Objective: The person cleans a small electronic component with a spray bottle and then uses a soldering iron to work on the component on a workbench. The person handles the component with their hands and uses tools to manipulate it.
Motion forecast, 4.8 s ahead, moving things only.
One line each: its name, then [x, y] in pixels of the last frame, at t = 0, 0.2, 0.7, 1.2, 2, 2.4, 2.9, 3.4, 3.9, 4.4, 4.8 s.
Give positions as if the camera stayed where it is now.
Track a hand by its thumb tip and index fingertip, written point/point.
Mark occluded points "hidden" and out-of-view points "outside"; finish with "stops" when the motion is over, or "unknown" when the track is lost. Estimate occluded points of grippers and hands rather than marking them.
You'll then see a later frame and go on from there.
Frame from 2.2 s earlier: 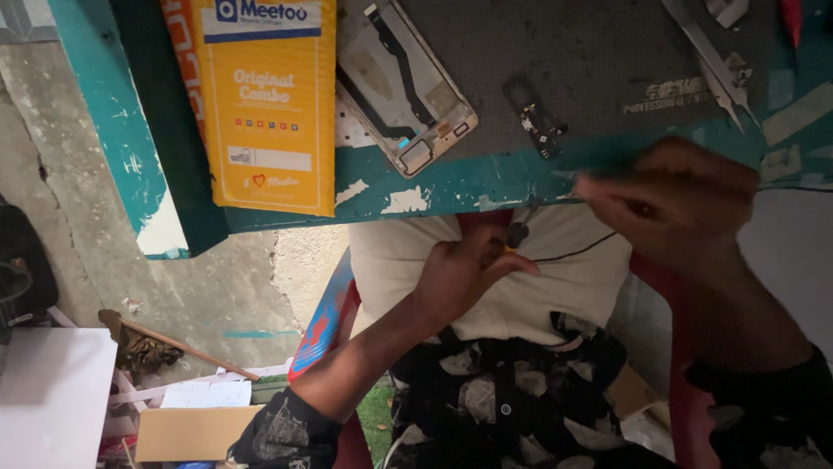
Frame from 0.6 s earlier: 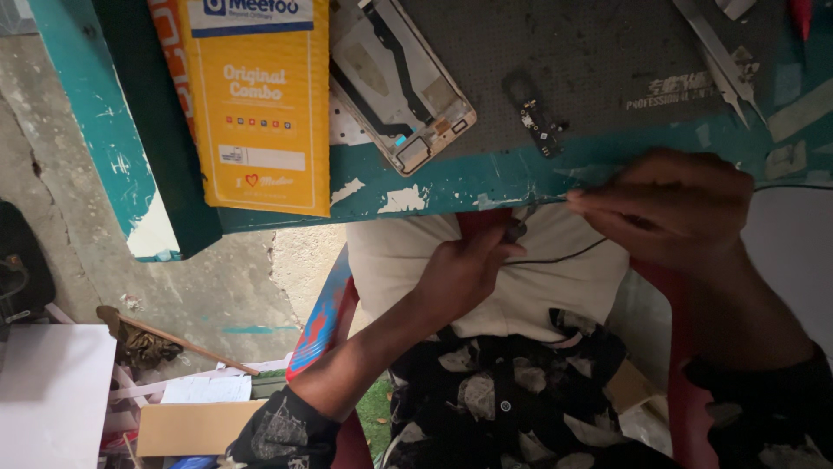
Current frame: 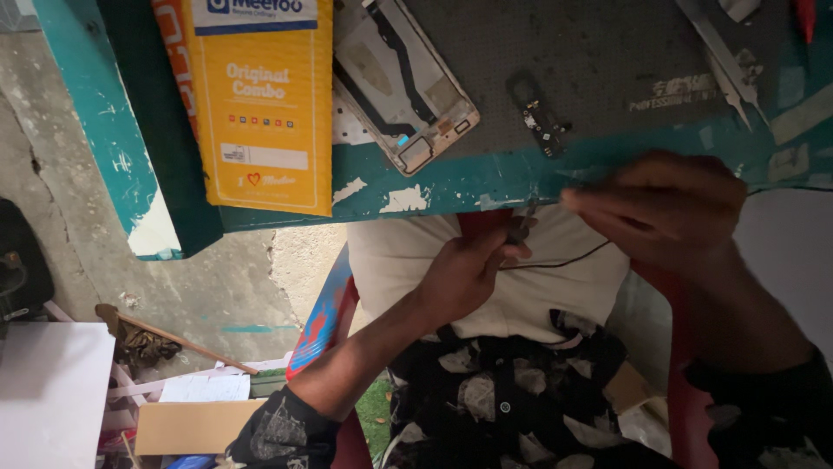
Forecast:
left hand: [505, 252]/[522, 231] [504, 248]/[523, 228] [506, 244]/[521, 236] [509, 247]/[520, 243] [516, 249]/[511, 230] [525, 262]/[502, 237] [528, 268]/[502, 241] [523, 262]/[501, 240] [521, 254]/[513, 238] [509, 248]/[521, 233] [512, 250]/[525, 236]

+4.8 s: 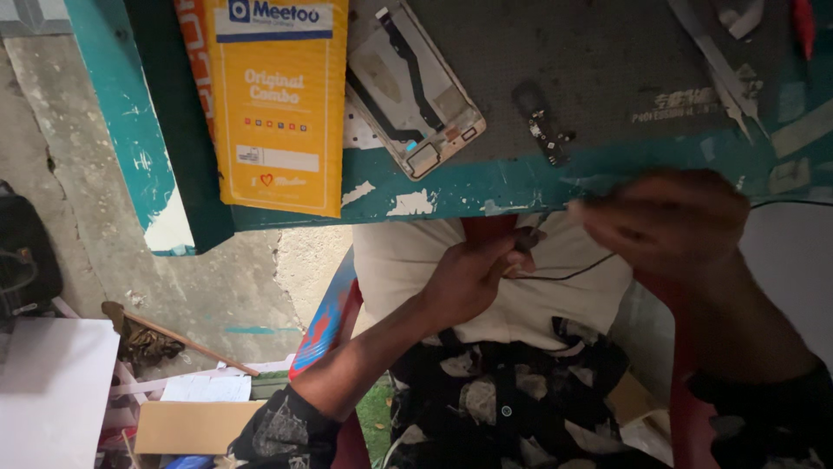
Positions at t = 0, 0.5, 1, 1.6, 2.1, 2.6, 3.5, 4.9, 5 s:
left hand: [516, 257]/[529, 243] [517, 255]/[529, 247] [518, 256]/[530, 251] [532, 267]/[519, 247] [535, 272]/[517, 251] [533, 271]/[520, 248] [535, 277]/[513, 251] [509, 257]/[503, 243] [507, 253]/[508, 239]
right hand: [574, 221]/[584, 208] [590, 202]/[603, 195] [592, 209]/[607, 198] [593, 216]/[609, 202] [592, 203]/[605, 194] [595, 204]/[601, 191] [584, 222]/[598, 215] [572, 204]/[584, 190] [572, 204]/[581, 191]

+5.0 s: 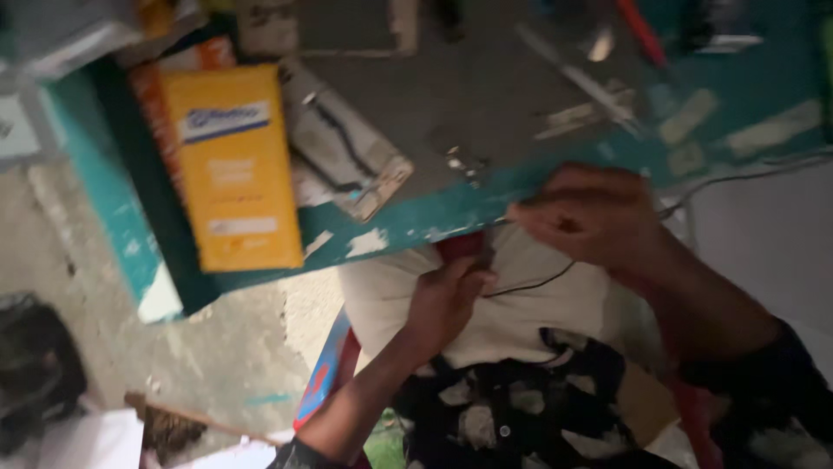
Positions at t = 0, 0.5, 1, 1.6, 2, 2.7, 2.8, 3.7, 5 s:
yellow-handled soldering iron: [482, 266] [489, 268] [478, 270] [475, 274] [474, 275] [479, 279] [480, 278] [533, 278] [626, 209]
left hand: [484, 276]/[483, 263] [487, 273]/[502, 265] [474, 273]/[491, 275] [474, 273]/[488, 271] [474, 274]/[488, 273] [476, 282]/[488, 278] [478, 282]/[490, 280] [529, 299]/[528, 283] [487, 184]/[445, 136]
right hand: [519, 219]/[521, 206] [522, 214]/[520, 205] [522, 207]/[518, 190] outside outside unknown

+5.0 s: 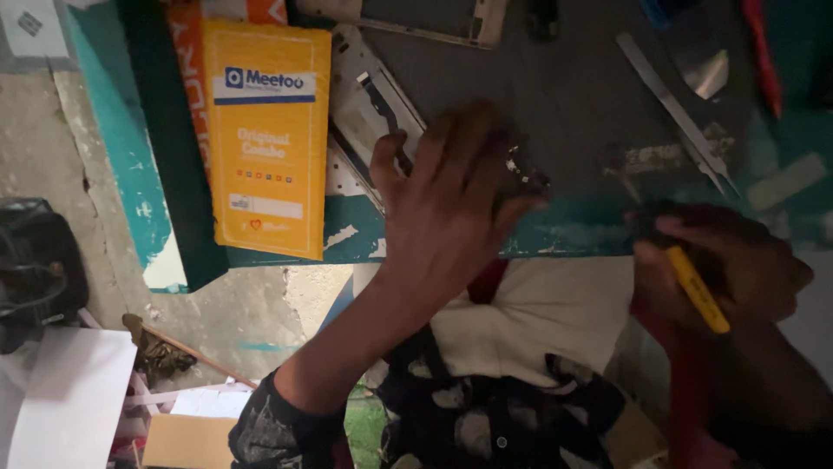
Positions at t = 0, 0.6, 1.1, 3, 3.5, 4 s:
yellow-handled soldering iron: [674, 255] [694, 296] [708, 319] [602, 270] [599, 252] [593, 263]
left hand: [535, 204]/[501, 143] [537, 212]/[500, 162] [545, 217]/[488, 182] unknown
right hand: [646, 256]/[675, 224] [683, 273]/[681, 274] [680, 307]/[681, 299] [574, 231]/[583, 239] [579, 243]/[580, 244] [568, 230]/[570, 238]

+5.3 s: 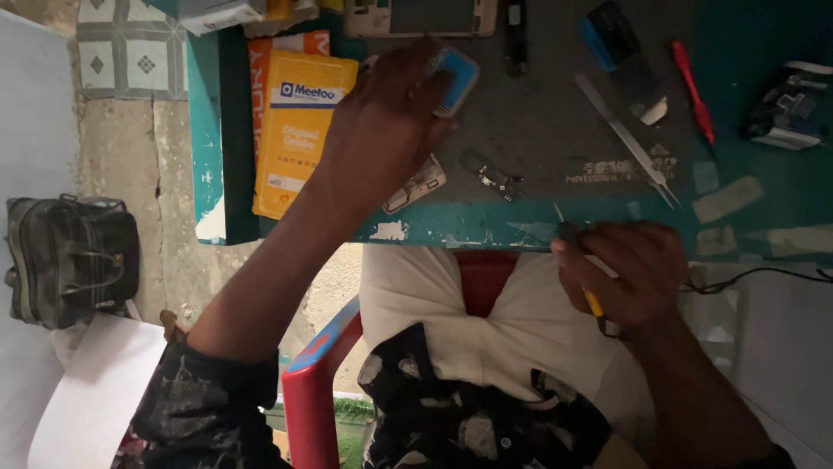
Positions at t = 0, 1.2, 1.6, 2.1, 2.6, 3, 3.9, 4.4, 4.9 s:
square lid with blue label: [452, 81] [460, 76] [463, 71] [472, 53] [439, 55] [411, 57] stops
square tub of yellow flux: [452, 89] [465, 91] [470, 87] [475, 72] [465, 70] [463, 136] [462, 142] [460, 99] [462, 100]
left hand: [445, 128]/[444, 80] [437, 128]/[448, 87] [437, 132]/[447, 99] [444, 96]/[476, 85] [432, 98]/[446, 77] [438, 124]/[434, 123] [468, 195]/[438, 59] [471, 156]/[443, 54] [444, 255]/[424, 199]

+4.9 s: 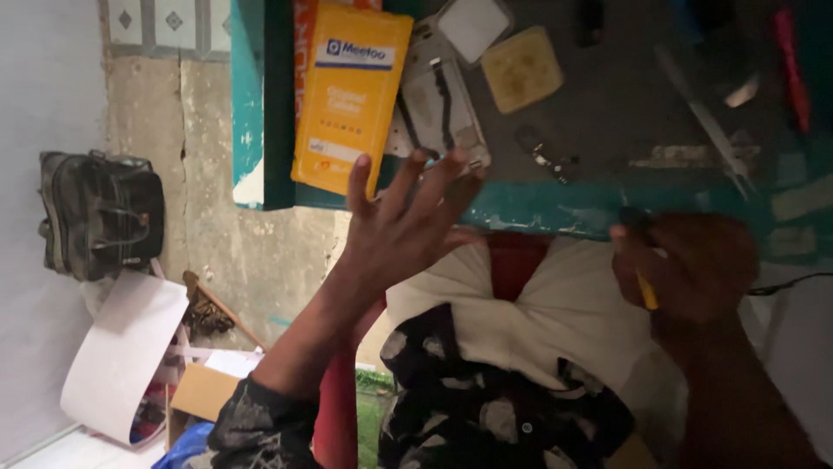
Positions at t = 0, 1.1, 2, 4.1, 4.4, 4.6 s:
yellow-handled soldering iron: [640, 264] [641, 263] [639, 272] hidden [619, 268] [634, 271]
left hand: [482, 236]/[467, 176] [456, 179]/[457, 168] [422, 186]/[432, 186] unknown
right hand: [633, 237]/[617, 232] [624, 246]/[621, 247] [620, 237]/[615, 242] [585, 236]/[599, 224] [597, 231]/[601, 224] [612, 235]/[617, 245]

